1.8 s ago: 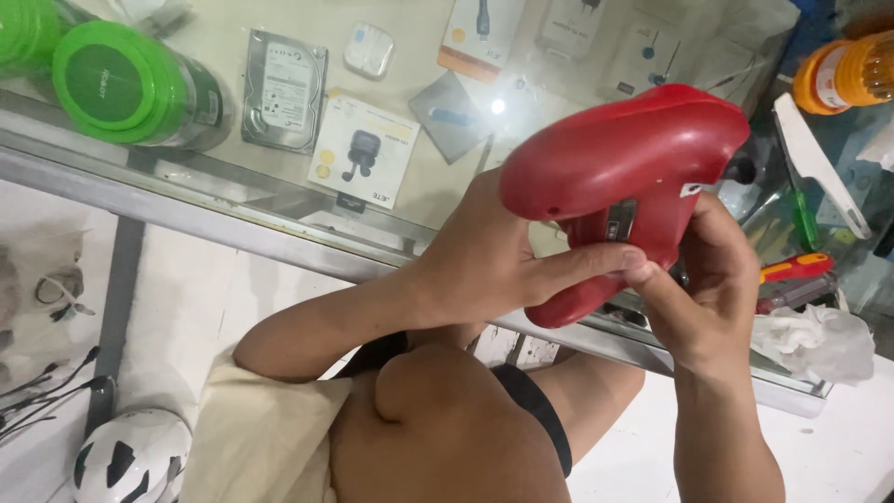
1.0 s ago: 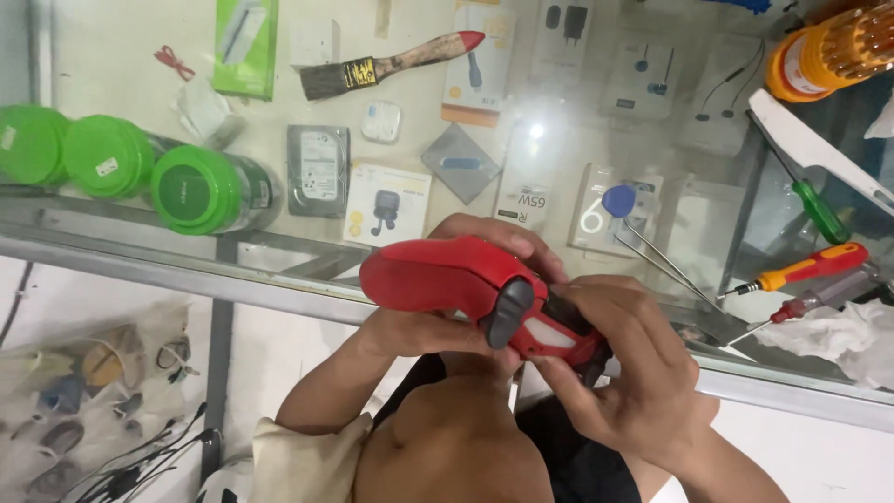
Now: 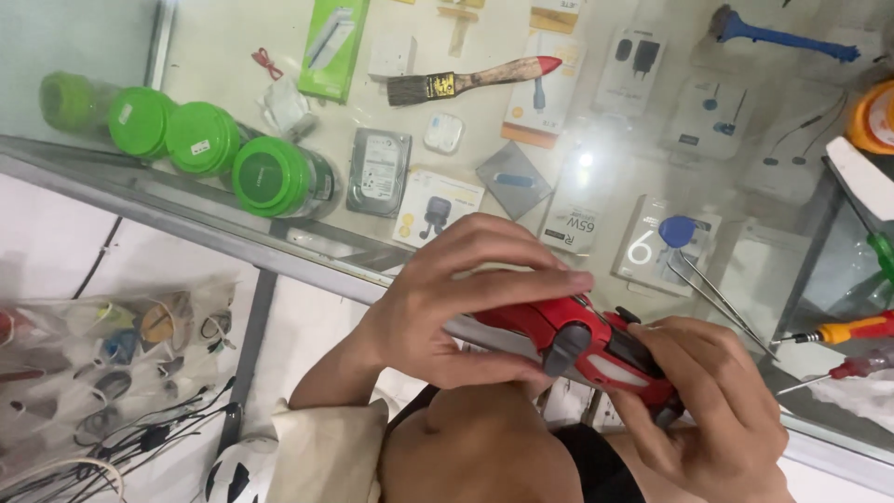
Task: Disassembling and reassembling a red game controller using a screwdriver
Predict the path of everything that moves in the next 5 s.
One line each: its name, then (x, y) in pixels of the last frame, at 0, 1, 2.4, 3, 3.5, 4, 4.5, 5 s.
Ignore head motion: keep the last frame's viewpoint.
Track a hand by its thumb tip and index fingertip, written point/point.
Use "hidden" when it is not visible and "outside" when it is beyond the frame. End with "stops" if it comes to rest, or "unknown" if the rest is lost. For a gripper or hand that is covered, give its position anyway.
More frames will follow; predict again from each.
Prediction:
red game controller: (573, 342) (618, 314) (544, 213) (546, 222) (542, 233) (555, 233) (549, 231) (550, 238)
small blue brush: (782, 36) (782, 36) (782, 36) (709, 72) (689, 86) stops
orange screwdriver bit holder: (874, 119) (874, 119) (874, 119) outside outside outside outside outside
left hand: (555, 381)/(573, 281) (620, 348)/(624, 273) (550, 220)/(541, 198) (555, 220)/(547, 207) (557, 234)/(530, 215) (568, 238)/(544, 215) (563, 236)/(553, 215) (566, 233)/(579, 224)
right hand: (615, 382)/(648, 342) (646, 339)/(635, 292) (863, 151)/(892, 126) (747, 75)/(758, 70) outside outside outside/(893, 107) (793, 210)/(807, 191)

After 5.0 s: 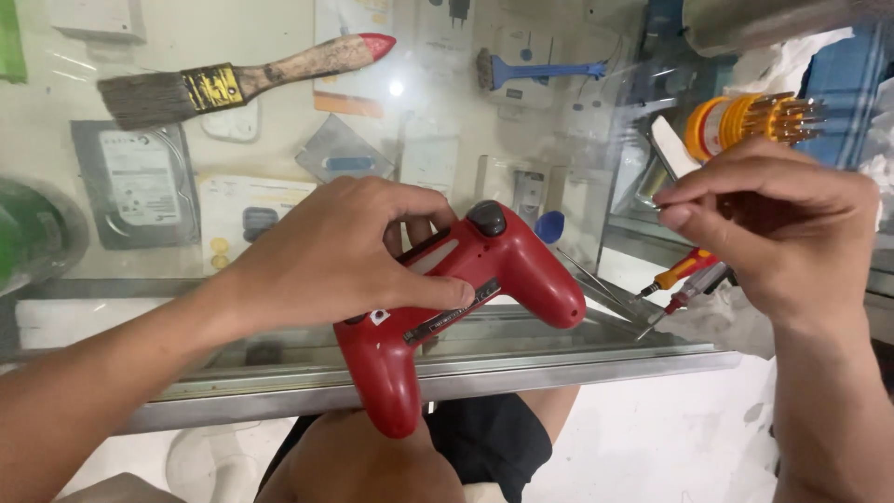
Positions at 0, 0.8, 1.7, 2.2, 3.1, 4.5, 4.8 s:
left hand: (470, 295)/(468, 259) (475, 298)/(476, 255) (474, 301)/(463, 265) (465, 300)/(460, 273) (460, 298)/(467, 260) (460, 290)/(468, 203) (454, 299)/(462, 211)
right hand: (659, 211)/(671, 193) (600, 325)/(599, 311) (588, 320)/(588, 304) (607, 315)/(597, 300) (638, 289)/(644, 265) (719, 262)/(724, 249) (686, 308)/(675, 302)

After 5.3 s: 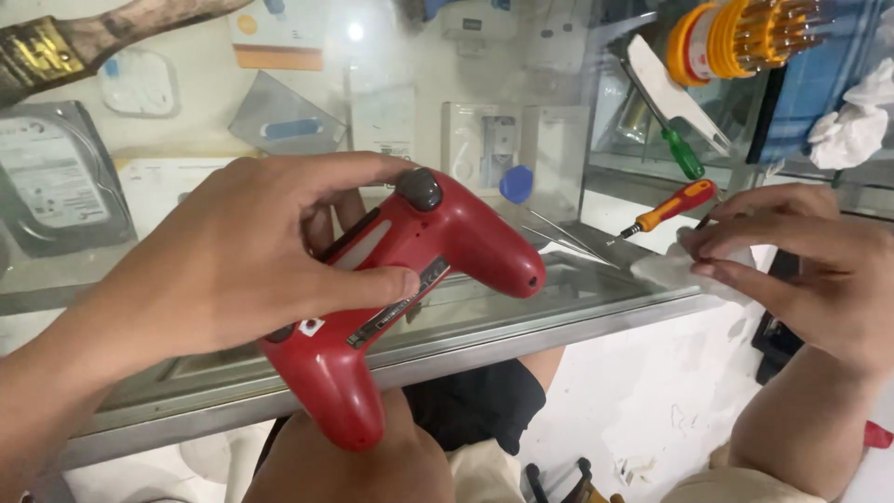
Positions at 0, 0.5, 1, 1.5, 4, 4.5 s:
red game controller: (391, 282) (382, 296) (383, 296) (386, 295) (381, 299) (369, 305)
screwdriver with clear red handle: (705, 238) (781, 286) (714, 339) (710, 334) (709, 338) (675, 352)
left hand: (412, 288)/(421, 184) (399, 301)/(422, 197) (396, 305)/(420, 195) (398, 304)/(422, 192) (401, 304)/(422, 212) (395, 305)/(418, 239)
right hand: (698, 275)/(705, 250) (783, 270)/(763, 214) (681, 386)/(639, 320) (652, 369)/(610, 307) (630, 430)/(622, 300) (242, 483)/(200, 384)

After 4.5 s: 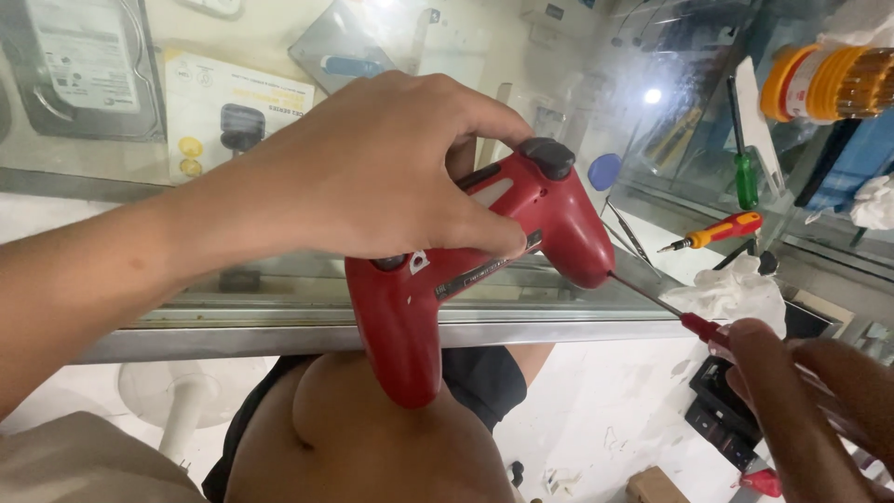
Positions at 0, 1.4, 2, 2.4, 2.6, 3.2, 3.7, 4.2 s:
red game controller: (478, 246) (484, 248) (505, 253) (505, 242) (506, 242) (505, 237) (529, 242) (518, 245)
screwdriver with clear red handle: (747, 356) (743, 346) (768, 364) (841, 284) (840, 260) outside (729, 258) (712, 264)
left hand: (522, 248)/(536, 192) (524, 243)/(531, 195) (544, 262)/(568, 159) (533, 256)/(560, 146) (536, 260)/(562, 145) (539, 251)/(558, 130) (568, 236)/(556, 132) (566, 204)/(554, 168)
right hand: (290, 405)/(274, 291) (283, 343)/(250, 291) (705, 347)/(701, 319) (792, 281)/(785, 246) (770, 228)/(773, 180) outside (621, 233)/(675, 159) (669, 224)/(675, 174)

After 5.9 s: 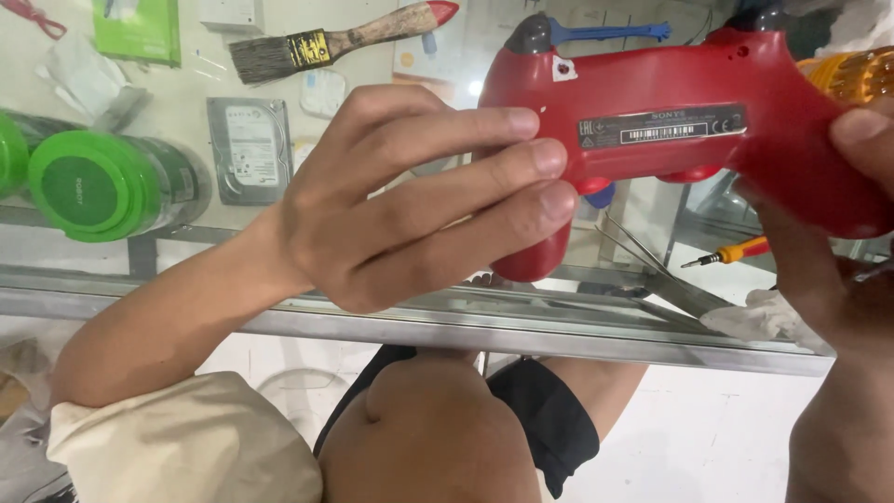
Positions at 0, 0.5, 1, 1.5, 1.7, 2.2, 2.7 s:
red game controller: (664, 119) (654, 110) (621, 142) (618, 162) (617, 167) (530, 274) (528, 281)
screwdriver with clear red handle: (866, 268) (867, 262) (817, 285) (759, 349) (733, 353) (689, 379) (708, 357)
left hand: (559, 193)/(555, 201) (559, 136)/(546, 136) (517, 189)/(524, 191) (529, 180)/(509, 208) (547, 273)/(536, 213) (575, 309)/(581, 232) (614, 299)/(638, 266)
right hand: (751, 209)/(833, 122) (737, 209)/(826, 124) (706, 203)/(784, 154) (689, 255)/(754, 239) (710, 301)/(722, 253) (645, 324)/(631, 324) (643, 311)/(639, 309)

